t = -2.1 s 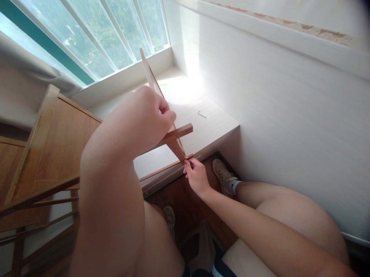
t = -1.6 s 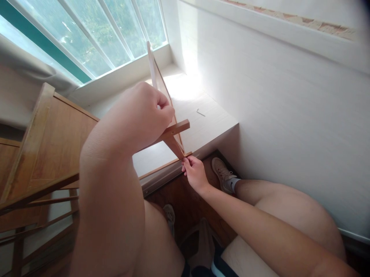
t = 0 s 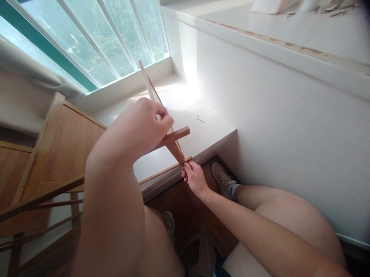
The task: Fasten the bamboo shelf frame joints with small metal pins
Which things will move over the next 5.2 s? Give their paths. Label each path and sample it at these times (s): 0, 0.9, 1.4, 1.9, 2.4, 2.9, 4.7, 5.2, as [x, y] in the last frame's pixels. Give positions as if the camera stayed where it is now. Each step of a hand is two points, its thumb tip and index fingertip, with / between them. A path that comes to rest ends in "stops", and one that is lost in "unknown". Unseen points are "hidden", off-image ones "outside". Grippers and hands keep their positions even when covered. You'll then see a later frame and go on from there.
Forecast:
bamboo shelf panel: [161, 112] [162, 116] [159, 121] stops
left hand: [167, 123]/[166, 131] [170, 119]/[166, 126] [166, 120]/[163, 128] [175, 119]/[166, 131] [168, 122]/[159, 107] [171, 157]/[167, 121] unknown
right hand: [185, 162]/[182, 170] [185, 164]/[185, 172] [185, 164]/[184, 171] [185, 164]/[185, 172] [189, 172]/[190, 176] [201, 123]/[202, 119] [204, 136]/[208, 133] [210, 136]/[210, 130]

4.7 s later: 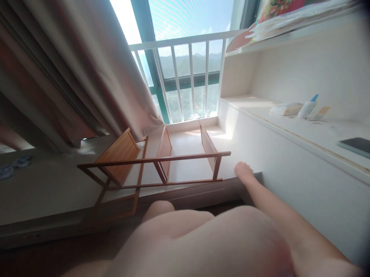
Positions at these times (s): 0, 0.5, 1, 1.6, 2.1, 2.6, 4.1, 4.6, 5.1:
small metal hex key: hidden hidden hidden [227, 188] [224, 178] stops
right hand: [234, 168]/[237, 167] [239, 168]/[239, 164] [233, 187]/[235, 188] [225, 193]/[227, 197] [222, 190]/[223, 193] [220, 189]/[222, 192] [217, 188]/[220, 191] [219, 185]/[222, 192] [219, 184]/[219, 194]

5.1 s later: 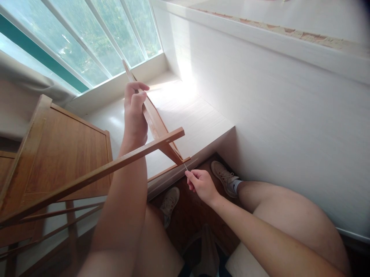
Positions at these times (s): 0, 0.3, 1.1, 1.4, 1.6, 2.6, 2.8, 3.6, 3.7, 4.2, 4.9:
small metal hex key: [186, 168] [186, 168] [186, 173] [192, 158] [191, 156] [188, 158] stops
left hand: [144, 95]/[151, 92] [143, 95]/[150, 92] [143, 97]/[151, 92] [136, 89]/[147, 83] [134, 87]/[157, 111] [146, 91]/[166, 117] [149, 104]/[172, 121] [170, 146]/[170, 112] [167, 152]/[167, 107] [181, 152]/[169, 127] [184, 148]/[175, 128]
right hand: [186, 173]/[189, 185] [188, 171]/[188, 184] [186, 179]/[195, 190] [194, 164]/[192, 171] [193, 163]/[189, 168] [191, 163]/[187, 167] [191, 162]/[186, 164] [191, 162]/[187, 165] stops

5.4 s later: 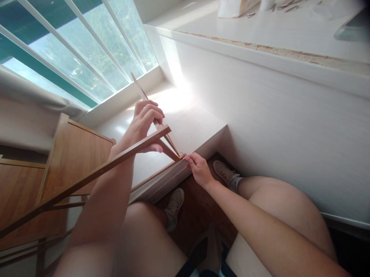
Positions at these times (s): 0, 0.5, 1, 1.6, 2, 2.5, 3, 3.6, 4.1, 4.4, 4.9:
small metal hex key: [183, 155] [182, 158] [183, 162] [185, 161] [186, 161] [187, 161] [188, 169] stops
bamboo shelf panel: [155, 121] [155, 123] [156, 124] [156, 125] [156, 126] [152, 129] stops
left hand: [164, 154]/[163, 125] [167, 146]/[160, 130] [166, 154]/[159, 136] [170, 154]/[161, 137] [173, 155]/[163, 139] [172, 158]/[161, 139] [170, 155]/[161, 139] stops
right hand: [187, 158]/[184, 160] [186, 160]/[182, 163] [187, 164]/[184, 168] [190, 164]/[187, 167] [190, 164]/[187, 169] [190, 165]/[187, 169] [190, 174]/[192, 182] [190, 176]/[195, 183] stops

